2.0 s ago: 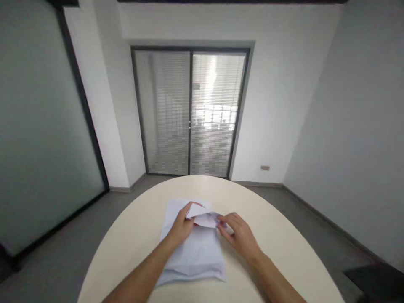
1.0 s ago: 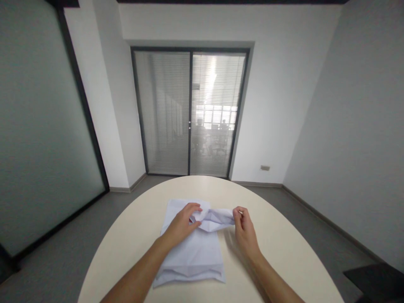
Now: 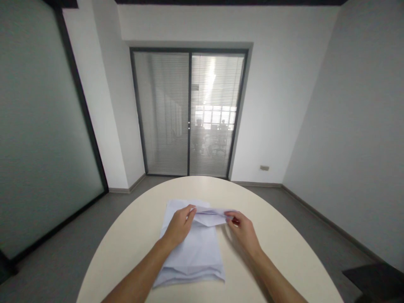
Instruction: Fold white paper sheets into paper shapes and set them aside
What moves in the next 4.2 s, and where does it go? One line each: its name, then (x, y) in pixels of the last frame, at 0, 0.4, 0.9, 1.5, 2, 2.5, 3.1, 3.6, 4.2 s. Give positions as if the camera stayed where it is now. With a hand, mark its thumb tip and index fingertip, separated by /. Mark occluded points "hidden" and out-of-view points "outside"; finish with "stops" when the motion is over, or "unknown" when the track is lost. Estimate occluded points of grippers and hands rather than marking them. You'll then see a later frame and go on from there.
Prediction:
creased white paper sheet: (210, 216) (208, 208) (201, 207) (204, 216) (208, 227) (206, 231) (211, 219) (210, 221) (209, 215)
left hand: (197, 209)/(200, 214) (190, 201)/(191, 206) (180, 200)/(187, 200) (188, 205)/(194, 204) (189, 206)/(195, 208) (193, 210)/(195, 214) (192, 207)/(196, 208) (193, 209)/(197, 210) (183, 194)/(190, 196)
right hand: (226, 217)/(224, 214) (229, 213)/(227, 214) (238, 208)/(236, 214) (225, 228)/(219, 212) (231, 218)/(228, 215) (227, 218)/(222, 214) (227, 221)/(222, 212) (231, 227)/(222, 218) (226, 220)/(223, 226)

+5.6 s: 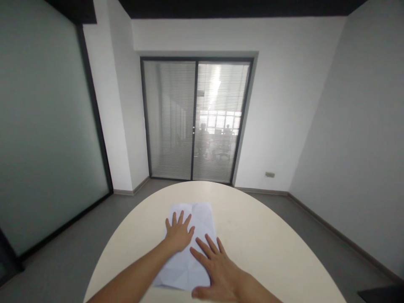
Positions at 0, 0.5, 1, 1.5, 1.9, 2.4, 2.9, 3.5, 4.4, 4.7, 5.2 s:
creased white paper sheet: (189, 248) (177, 227) (175, 221) (158, 217) (153, 217) (156, 219) stops
stack of white paper sheets: (186, 258) (177, 229) (175, 221) (157, 217) (152, 221) stops
left hand: (195, 228)/(191, 216) (182, 207)/(174, 200) (175, 203)/(173, 198) (187, 211)/(182, 201) (191, 216)/(186, 206) (202, 220)/(200, 212) (203, 222)/(204, 212) (207, 226)/(206, 214) stops
right hand: (195, 302)/(191, 247) (184, 264)/(180, 230) (179, 253)/(177, 228) (184, 248)/(179, 235) (207, 226)/(208, 214) (213, 222)/(213, 213) (213, 222)/(213, 213) (211, 225)/(213, 212) unknown

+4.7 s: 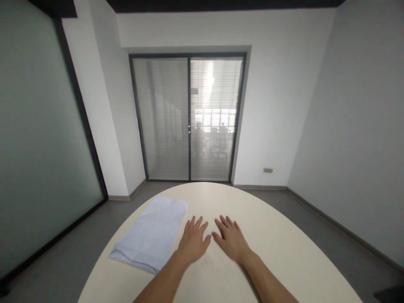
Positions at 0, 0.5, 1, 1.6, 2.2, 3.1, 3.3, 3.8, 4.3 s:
creased white paper sheet: (151, 231) (151, 231) (149, 232) (147, 232) (149, 231) (196, 241) (201, 244) (210, 253) (217, 245)
left hand: (209, 235)/(208, 222) (209, 235)/(208, 223) (187, 222)/(184, 210) (173, 218)/(173, 222) (176, 217)/(176, 221) (213, 240)/(208, 224) (219, 247)/(214, 230) (227, 256)/(229, 235) (213, 237)/(208, 222)

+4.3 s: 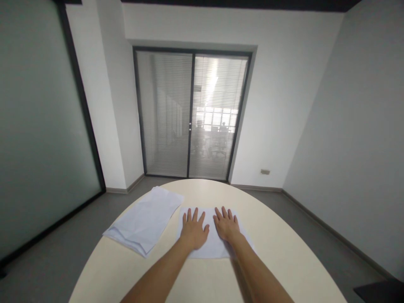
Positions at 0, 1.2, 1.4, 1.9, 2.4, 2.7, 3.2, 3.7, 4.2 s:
left hand: (208, 225)/(204, 212) (200, 217)/(198, 208) (201, 218)/(199, 208) (202, 220)/(198, 209) (207, 224)/(207, 213) (207, 224)/(205, 213) (189, 207)/(191, 207) (197, 211)/(199, 207) (207, 227)/(215, 218)
right hand: (214, 217)/(216, 208) (212, 217)/(219, 208) (215, 218)/(221, 208) (212, 222)/(213, 213) (212, 223)/(213, 212) (213, 223)/(213, 213) (214, 224)/(213, 214) (215, 227)/(213, 217) (222, 221)/(221, 213)

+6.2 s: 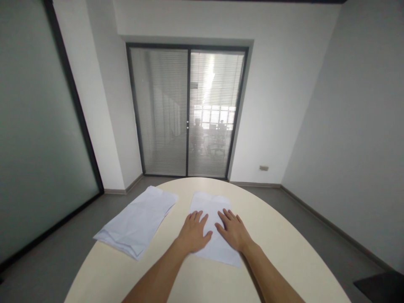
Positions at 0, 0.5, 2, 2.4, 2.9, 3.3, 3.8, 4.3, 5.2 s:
creased white paper sheet: (213, 227) (209, 230) (209, 231) (209, 231) (208, 230) (208, 231) (208, 227) (207, 222) (205, 215)
left hand: (210, 231)/(208, 215) (204, 227)/(204, 215) (201, 231)/(202, 217) (201, 229)/(203, 218) (200, 228)/(203, 219) (199, 227)/(202, 221) (195, 220)/(200, 219) (190, 210)/(194, 209) (186, 209)/(188, 209)
right hand: (215, 224)/(218, 212) (215, 230)/(214, 216) (217, 225)/(214, 216) (216, 225)/(212, 217) (216, 225)/(212, 219) (216, 225)/(212, 221) (220, 219)/(215, 218) (227, 212)/(225, 211) (225, 230)/(221, 226)

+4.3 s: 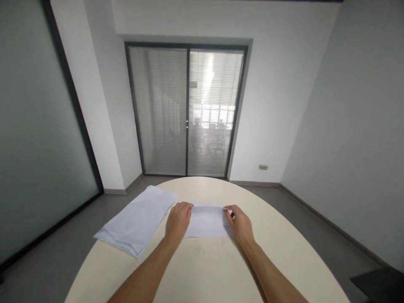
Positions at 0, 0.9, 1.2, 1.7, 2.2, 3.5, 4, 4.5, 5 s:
creased white paper sheet: (206, 221) (205, 213) (208, 222) (209, 232) (209, 235) (209, 233) (209, 231) (208, 228) (208, 226)
left hand: (190, 209)/(194, 208) (185, 208)/(188, 208) (198, 224)/(199, 212) (199, 223)/(201, 221) (201, 227)/(201, 213) (207, 236)/(208, 220) (204, 229)/(201, 215) (205, 228)/(204, 216) (204, 228)/(204, 216)
right hand: (226, 210)/(224, 209) (225, 229)/(220, 225) (216, 223)/(213, 230) (206, 241)/(203, 220) (203, 235)/(206, 216) (208, 250)/(208, 224) (211, 236)/(215, 219) (212, 238)/(213, 219) (211, 243)/(212, 221)

